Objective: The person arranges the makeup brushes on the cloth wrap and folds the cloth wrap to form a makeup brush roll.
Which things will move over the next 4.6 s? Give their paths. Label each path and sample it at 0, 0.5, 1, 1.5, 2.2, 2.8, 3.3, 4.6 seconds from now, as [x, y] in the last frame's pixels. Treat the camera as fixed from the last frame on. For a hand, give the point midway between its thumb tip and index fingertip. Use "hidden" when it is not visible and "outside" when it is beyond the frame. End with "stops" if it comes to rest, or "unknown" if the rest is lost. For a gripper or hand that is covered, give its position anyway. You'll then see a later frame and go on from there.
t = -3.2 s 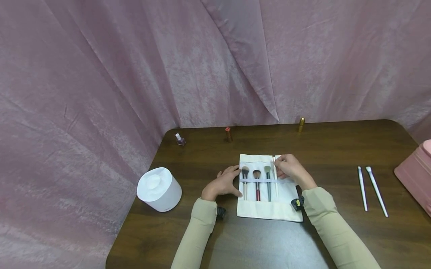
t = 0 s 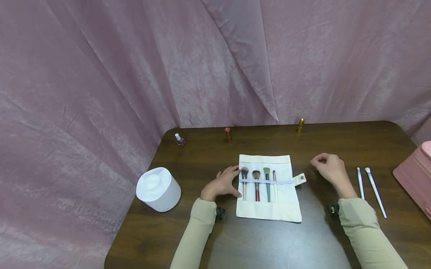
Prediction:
small lavender makeup brush: [361, 187] [361, 187] [361, 187] [355, 184] [347, 180] [327, 163] [310, 150] [283, 162]
right hand: [310, 160] [337, 164] [352, 172] unknown

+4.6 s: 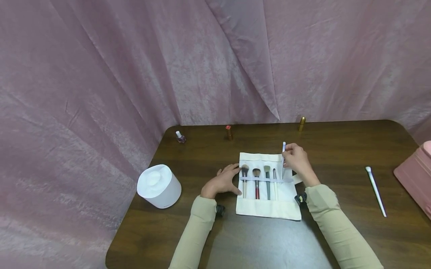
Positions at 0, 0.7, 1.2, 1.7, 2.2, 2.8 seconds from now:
small lavender makeup brush: [283, 161] [280, 173] [281, 181] [282, 184] stops
right hand: [281, 150] [277, 159] [278, 166] [279, 171] [278, 172] [281, 173]

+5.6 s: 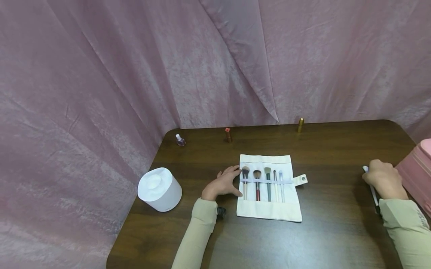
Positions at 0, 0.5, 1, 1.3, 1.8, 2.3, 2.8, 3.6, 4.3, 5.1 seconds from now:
long lavender makeup brush: hidden [358, 180] [339, 169] [328, 164] [310, 156] [295, 155] [290, 159] [289, 170] [290, 181] [288, 186]

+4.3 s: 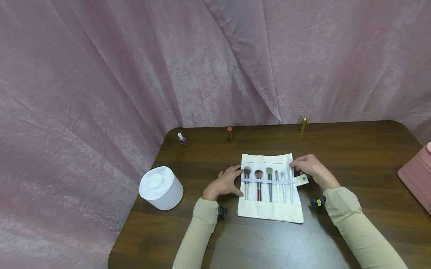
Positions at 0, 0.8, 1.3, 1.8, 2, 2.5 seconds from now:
right hand: [287, 165] [287, 175] [288, 177] [289, 167] [284, 167] [257, 186]

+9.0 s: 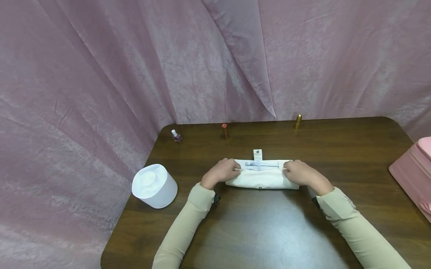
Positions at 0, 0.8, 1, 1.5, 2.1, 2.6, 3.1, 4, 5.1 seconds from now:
left hand: [234, 172] [251, 184] [251, 187] [250, 185] [245, 183] [246, 179] [247, 174] [255, 180] [254, 180]
right hand: [282, 173] [285, 173] [284, 169] [271, 182] [272, 185] [272, 185] [270, 176] [262, 175] [263, 174]

